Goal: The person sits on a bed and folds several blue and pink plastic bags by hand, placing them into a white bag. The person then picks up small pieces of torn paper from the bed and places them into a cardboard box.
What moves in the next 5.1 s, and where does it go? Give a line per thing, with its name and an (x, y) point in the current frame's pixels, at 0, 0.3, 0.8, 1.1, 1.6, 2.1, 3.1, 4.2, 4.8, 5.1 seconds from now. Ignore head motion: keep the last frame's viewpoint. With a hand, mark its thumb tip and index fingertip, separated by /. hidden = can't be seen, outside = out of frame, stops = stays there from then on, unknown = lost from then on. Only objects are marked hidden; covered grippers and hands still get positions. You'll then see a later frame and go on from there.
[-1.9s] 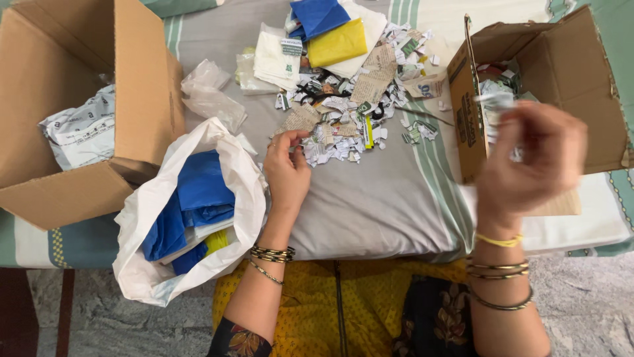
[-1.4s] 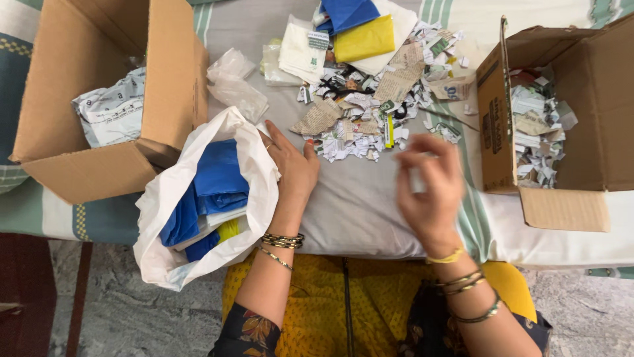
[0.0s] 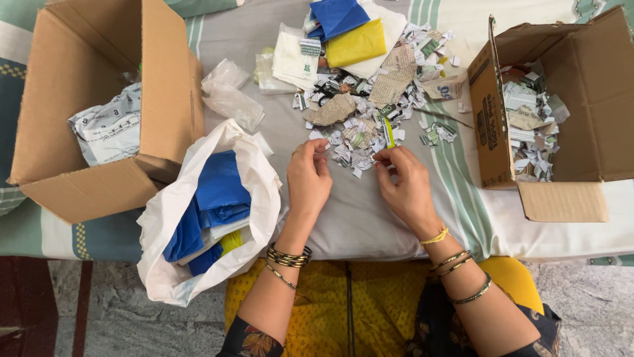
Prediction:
bunch of white paper scraps: (361, 162) (361, 162) (370, 153) (384, 154) hidden hidden hidden hidden hidden hidden
left hand: (322, 160)/(325, 143) (343, 162)/(340, 150) (362, 163)/(358, 145) (358, 161)/(355, 143) (358, 162)/(356, 148) (359, 157)/(356, 142) (321, 184)/(316, 179) (334, 149)/(329, 143) (341, 167)/(328, 143) (345, 170)/(338, 150)
right hand: (378, 165)/(378, 157) (377, 166)/(375, 157) (376, 168)/(380, 141) (385, 156)/(383, 147) (569, 123)/(569, 112) (377, 164)/(379, 142) (522, 128)/(519, 117) (499, 115)/(502, 119) (381, 168)/(384, 166) (358, 171)/(357, 165)

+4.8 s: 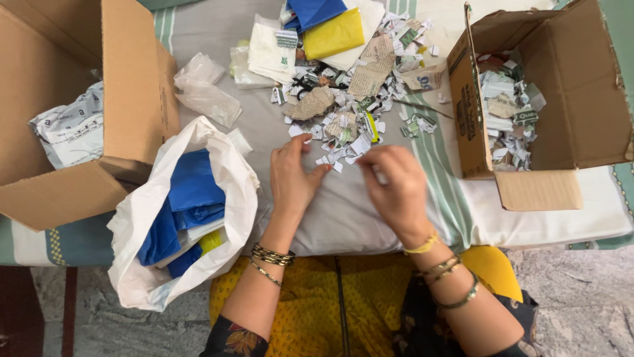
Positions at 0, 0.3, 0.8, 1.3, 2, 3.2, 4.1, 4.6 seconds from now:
left hand: (325, 165)/(310, 141) (329, 167)/(321, 148) (333, 157)/(333, 144) (341, 173)/(333, 150) (338, 174)/(339, 141) (333, 156)/(323, 137) (340, 157)/(320, 133) (342, 157)/(336, 138)
right hand: (364, 164)/(367, 162) (342, 168)/(341, 162) (430, 128)/(424, 121) (530, 114)/(527, 103) (352, 173)/(345, 155) (365, 158)/(362, 147) (544, 112)/(545, 104) (371, 149)/(366, 141)

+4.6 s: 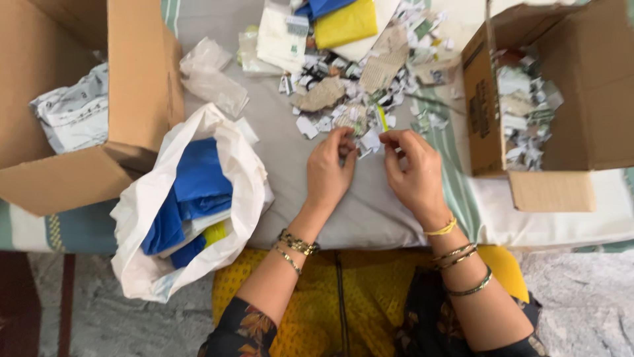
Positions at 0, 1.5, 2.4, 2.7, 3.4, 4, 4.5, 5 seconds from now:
small beige newspaper scrap: (352, 117) (352, 117) (352, 117) (352, 117) (352, 117) (352, 117) (368, 129) (368, 128)
left hand: (357, 153)/(352, 133) (360, 161)/(355, 134) (360, 157)/(362, 140) (368, 164)/(371, 148) (365, 158)/(369, 143) (357, 156)/(353, 138) (366, 162)/(369, 150) (366, 160)/(368, 149)
right hand: (389, 147)/(386, 137) (386, 155)/(386, 145) (567, 116)/(569, 111) (436, 140)/(436, 133) (413, 133)/(411, 125) (570, 122)/(603, 97) (389, 147)/(392, 130) (381, 153)/(381, 139)

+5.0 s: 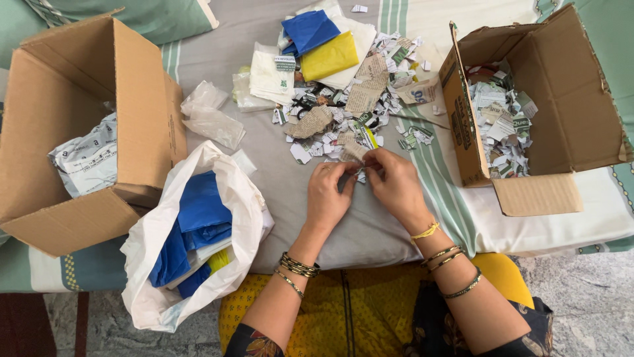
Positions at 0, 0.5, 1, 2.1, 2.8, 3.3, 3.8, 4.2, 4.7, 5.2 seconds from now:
small beige newspaper scrap: (353, 148) (345, 148) (345, 148) (345, 148) (345, 148) (340, 147) (384, 139) (427, 132) (494, 121) (494, 121)
left hand: (355, 177)/(356, 167) (351, 170)/(347, 154) (355, 180)/(351, 170) (360, 182)/(352, 177) (341, 173)/(335, 158) (334, 166)/(330, 162) (348, 172)/(348, 168) (344, 176)/(346, 169) (338, 167)/(342, 158) (347, 165)/(346, 155)
right hand: (369, 169)/(367, 157) (365, 162)/(367, 157) (552, 114)/(552, 106) (363, 175)/(359, 167) (484, 126)/(482, 119) (363, 170)/(364, 141) (395, 151)/(393, 143) (540, 117)/(549, 108) (356, 168)/(357, 155) (509, 113)/(499, 113)

